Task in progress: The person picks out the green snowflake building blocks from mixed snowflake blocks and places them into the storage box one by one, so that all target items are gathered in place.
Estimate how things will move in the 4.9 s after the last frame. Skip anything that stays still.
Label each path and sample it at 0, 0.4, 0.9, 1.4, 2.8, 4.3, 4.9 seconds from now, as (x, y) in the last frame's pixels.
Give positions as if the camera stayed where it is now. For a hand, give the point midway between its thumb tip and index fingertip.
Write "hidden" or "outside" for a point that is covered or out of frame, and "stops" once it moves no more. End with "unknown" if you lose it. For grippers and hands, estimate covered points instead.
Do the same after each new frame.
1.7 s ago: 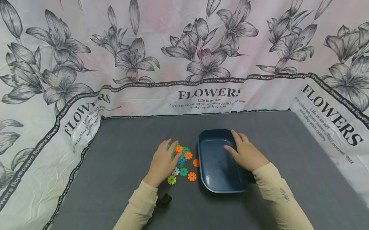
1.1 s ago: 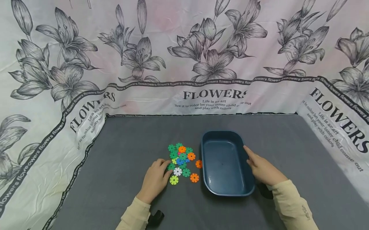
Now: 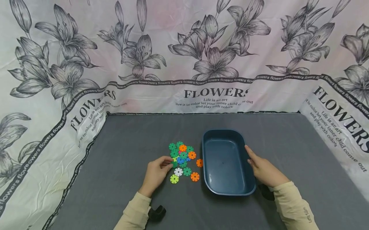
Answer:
green snowflake block: (175, 164) (187, 155) (214, 160) (220, 173) (218, 187) stops
green snowflake block: (172, 147) (172, 147) (172, 147) (172, 147) (172, 147) (173, 147) (188, 140)
left hand: (177, 162) (188, 153) (215, 157) (222, 170) (228, 171) (176, 146) (189, 137)

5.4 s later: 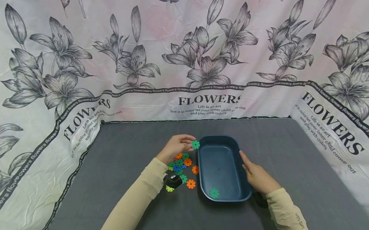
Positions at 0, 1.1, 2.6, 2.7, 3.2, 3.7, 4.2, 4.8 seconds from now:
green snowflake block: (195, 145) (215, 171) (211, 182) stops
left hand: (196, 142) (217, 167) (220, 167) (215, 159) (175, 156) (175, 162) stops
right hand: (243, 158) (243, 158) (244, 158) (243, 157) (243, 158) (240, 150) (239, 148) unknown

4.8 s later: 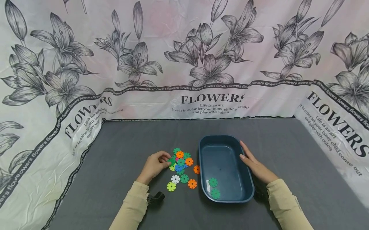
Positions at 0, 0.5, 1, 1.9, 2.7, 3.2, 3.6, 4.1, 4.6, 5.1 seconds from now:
green snowflake block: (172, 160) (178, 155) (195, 152) (213, 161) (214, 173) stops
left hand: (174, 160) (179, 152) (195, 149) (215, 157) (218, 168) (221, 166) (219, 157) (180, 148) (180, 150) (178, 153)

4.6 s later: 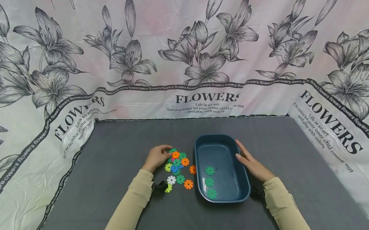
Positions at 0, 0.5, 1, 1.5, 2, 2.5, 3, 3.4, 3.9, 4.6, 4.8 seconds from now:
green snowflake block: (173, 151) (172, 154) (174, 154) (173, 150) (195, 152) (223, 167) (231, 187) (232, 194) stops
left hand: (176, 150) (174, 154) (175, 153) (174, 148) (194, 148) (223, 164) (233, 183) (234, 190) (234, 188) (204, 163) (182, 160)

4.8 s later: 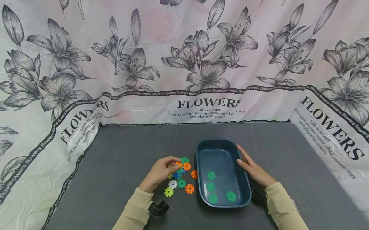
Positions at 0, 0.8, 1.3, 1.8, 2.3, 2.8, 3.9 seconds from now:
green snowflake block: (171, 166) (171, 166) (170, 167) (176, 161) (193, 156) (208, 162) (230, 185)
left hand: (184, 164) (176, 166) (174, 164) (177, 157) (192, 153) (208, 159) (231, 180)

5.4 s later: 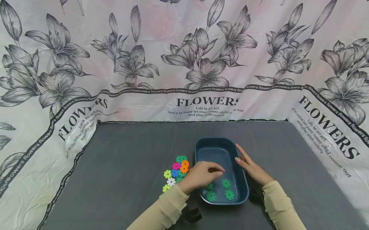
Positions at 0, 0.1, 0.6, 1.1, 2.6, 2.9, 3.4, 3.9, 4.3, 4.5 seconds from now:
green snowflake block: (179, 181) (179, 181) (179, 181) (181, 182) (202, 161) (212, 160) (220, 165) (224, 173) stops
left hand: (225, 172) (216, 170) (186, 180) (186, 182) (203, 158) (213, 157) (221, 162) (225, 170) stops

